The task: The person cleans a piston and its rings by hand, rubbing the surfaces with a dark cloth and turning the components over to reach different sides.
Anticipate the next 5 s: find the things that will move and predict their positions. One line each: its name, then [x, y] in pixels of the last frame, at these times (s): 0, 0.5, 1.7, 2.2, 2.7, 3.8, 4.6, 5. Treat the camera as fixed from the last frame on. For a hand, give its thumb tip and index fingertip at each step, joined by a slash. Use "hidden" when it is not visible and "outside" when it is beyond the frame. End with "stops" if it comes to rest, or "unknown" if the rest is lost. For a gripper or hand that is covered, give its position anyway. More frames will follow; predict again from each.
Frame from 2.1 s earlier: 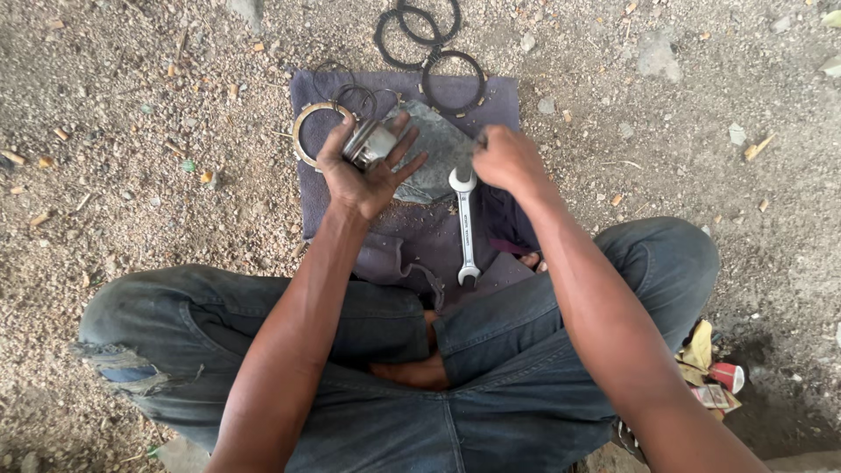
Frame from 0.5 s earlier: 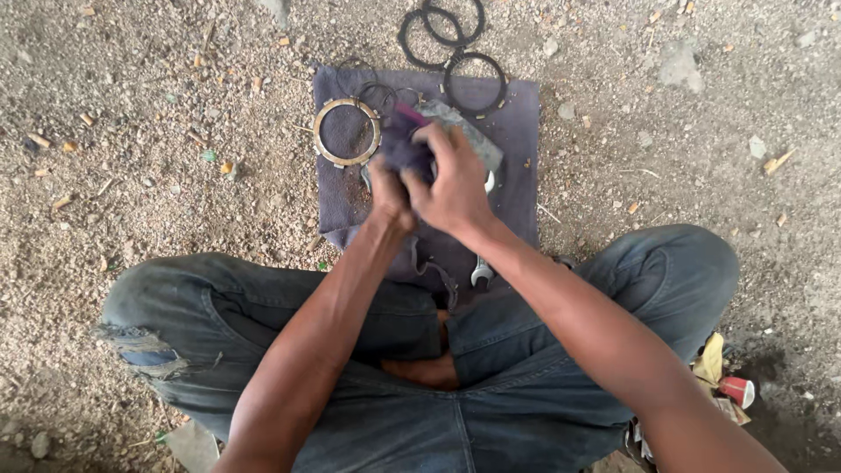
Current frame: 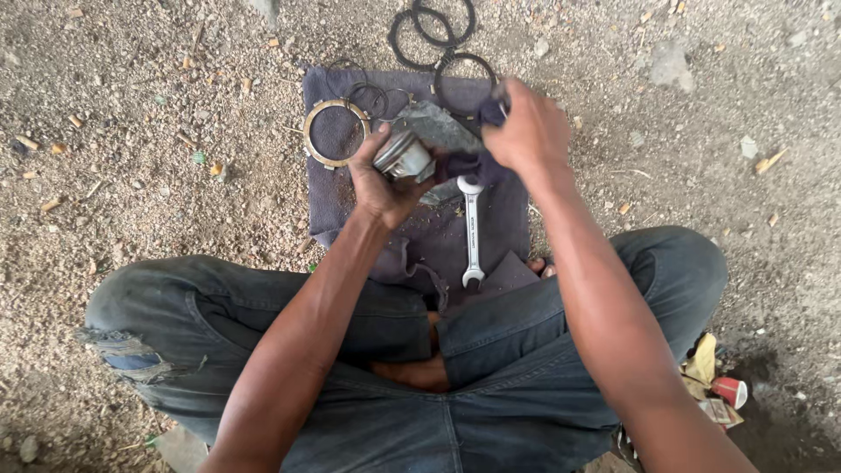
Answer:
silver metal piston: [403, 155] [407, 156] [412, 161] [414, 163] [416, 167] [404, 145] [410, 152] [408, 158]
folded piece of sandpaper: hidden [466, 121] hidden hidden hidden [438, 144] hidden hidden
left hand: [379, 128]/[414, 135] [382, 124]/[414, 135] [419, 142]/[402, 145] [423, 147]/[406, 148] [418, 145]/[420, 142] [378, 105]/[416, 114] [397, 117]/[417, 126] [402, 128]/[421, 127]
right hand: [489, 127]/[501, 102] [457, 123]/[454, 106] [443, 131]/[452, 140] [447, 136]/[458, 138] [446, 137]/[454, 136] [430, 117]/[438, 111] [429, 141]/[407, 140] [423, 151]/[405, 148]

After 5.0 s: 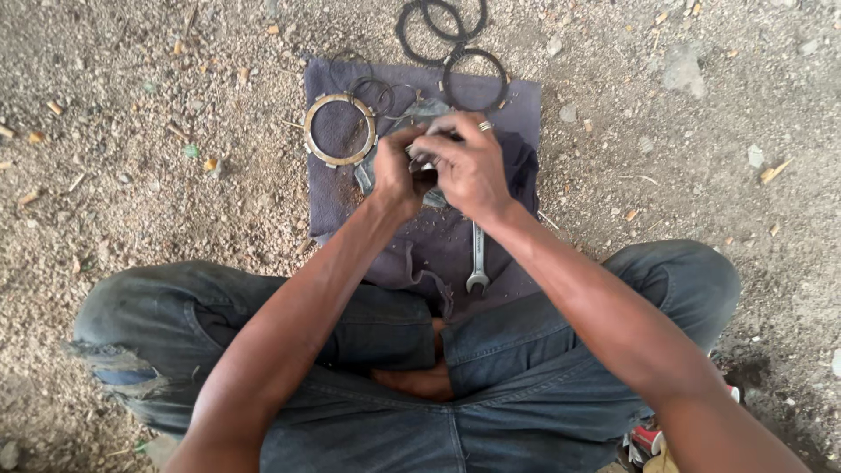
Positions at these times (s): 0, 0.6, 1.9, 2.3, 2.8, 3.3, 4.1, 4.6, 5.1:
silver metal piston: [420, 159] [429, 149] [420, 133] [420, 134] [422, 140] [420, 142] stops
folded piece of sandpaper: hidden [443, 152] [483, 115] [452, 139] [454, 148] [454, 154] stops
left hand: [415, 128]/[435, 127] [412, 121]/[426, 127] [407, 103]/[424, 110] [412, 104]/[427, 111] [420, 110]/[438, 115] [421, 112]/[435, 117] [424, 116]/[432, 119] [423, 118]/[446, 122] [420, 118]/[428, 118]
right hand: [438, 153]/[420, 150] [450, 132]/[434, 124] [488, 102]/[483, 99] [445, 121]/[446, 132] [437, 135]/[443, 138] [441, 136]/[446, 139] [439, 137]/[450, 145] stops

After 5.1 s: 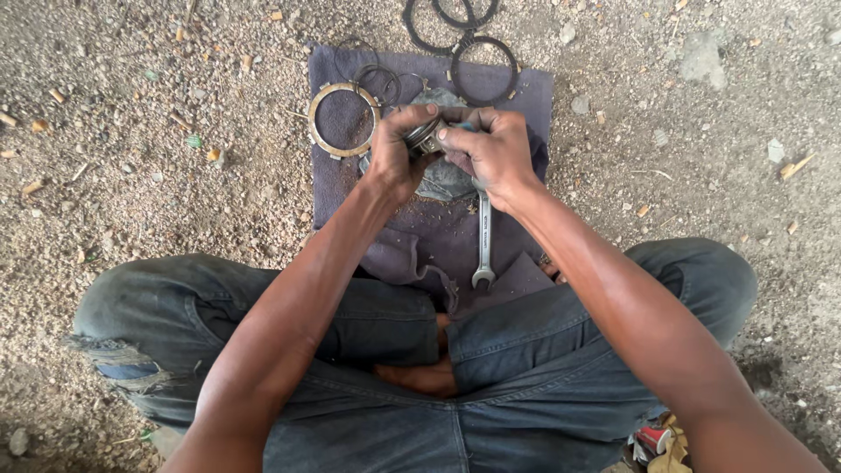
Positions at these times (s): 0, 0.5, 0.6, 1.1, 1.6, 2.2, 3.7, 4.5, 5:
folded piece of sandpaper: [459, 151] [459, 151] [459, 151] [461, 148] [461, 147] [463, 144] [459, 142] [464, 136] [460, 128]
left hand: [427, 107]/[434, 107] [432, 113]/[448, 113] [430, 110]/[448, 112] [430, 112]/[454, 114] [428, 112]/[444, 112] [431, 110]/[445, 111] [430, 113]/[434, 113] stops
right hand: [445, 132]/[458, 140] [443, 133]/[458, 140] [443, 134]/[456, 140] [444, 133]/[459, 138] [444, 129]/[462, 140] [446, 128]/[458, 134] [440, 131]/[454, 142] [451, 116]/[463, 123] [439, 132]/[440, 123]

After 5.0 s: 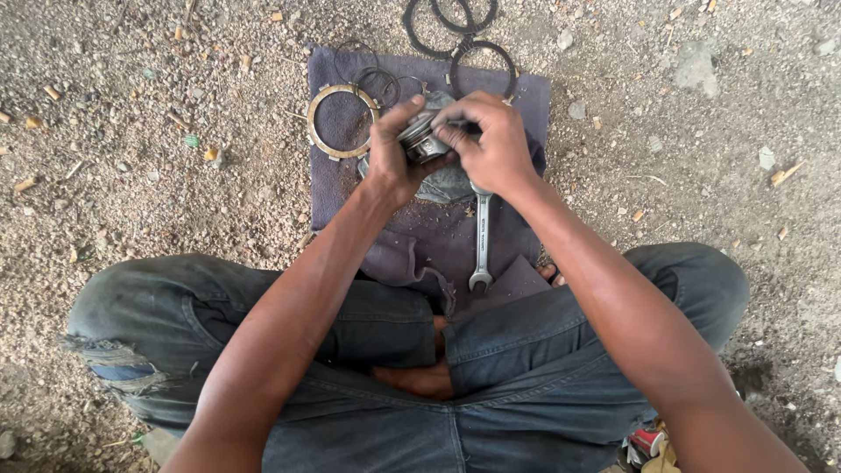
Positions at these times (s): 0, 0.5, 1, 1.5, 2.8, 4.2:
folded piece of sandpaper: [457, 129] [453, 133] [448, 138] [443, 142] [450, 141] hidden
left hand: [413, 100]/[435, 111] [426, 118]/[435, 118] [410, 108]/[429, 116] [408, 105]/[428, 113] [406, 107]/[426, 113] [443, 114]/[429, 116]
right hand: [437, 132]/[438, 123] [444, 156]/[429, 157] [442, 138]/[422, 136] [448, 136]/[430, 136] [430, 127]/[431, 126] [463, 111]/[461, 125]

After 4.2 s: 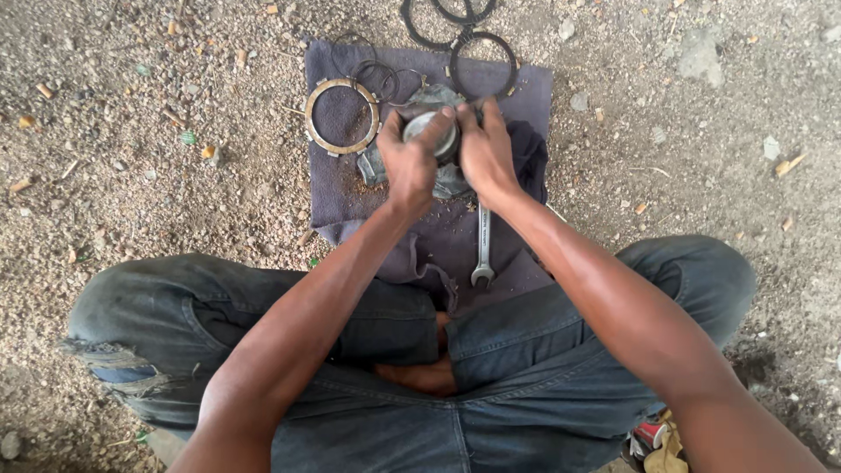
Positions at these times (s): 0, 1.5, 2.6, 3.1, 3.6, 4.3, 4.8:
left hand: [446, 111]/[432, 113] [423, 104]/[422, 103] [422, 107]/[425, 108] [423, 103]/[425, 112] [415, 99]/[423, 102] [386, 83]/[421, 97] [410, 96]/[430, 105]
right hand: [467, 107]/[465, 121] [465, 104]/[465, 111] [468, 93]/[464, 122] [472, 96]/[469, 121] [469, 88]/[469, 117] [471, 92]/[464, 123] [470, 95]/[466, 118]

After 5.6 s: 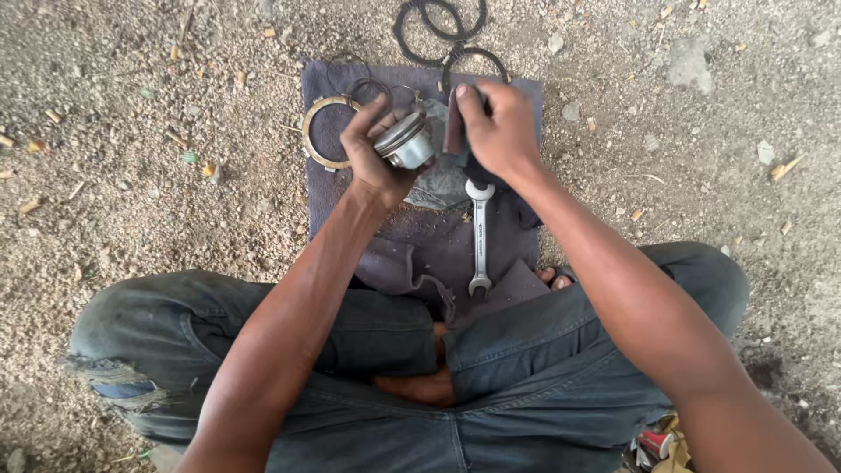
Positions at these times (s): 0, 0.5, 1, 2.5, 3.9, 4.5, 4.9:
folded piece of sandpaper: [455, 126] [444, 140] [438, 151] [431, 156] [430, 159] [432, 165] [436, 157]
left hand: [379, 97]/[414, 105] [399, 105]/[405, 100] [391, 102]/[406, 105] [398, 120]/[413, 121] [400, 118]/[414, 121] stops
right hand: [461, 93]/[461, 112] [440, 111]/[433, 122] [426, 125]/[435, 139] [423, 132]/[440, 148] [423, 133]/[442, 150] [426, 139]/[447, 153] [430, 129]/[451, 150]

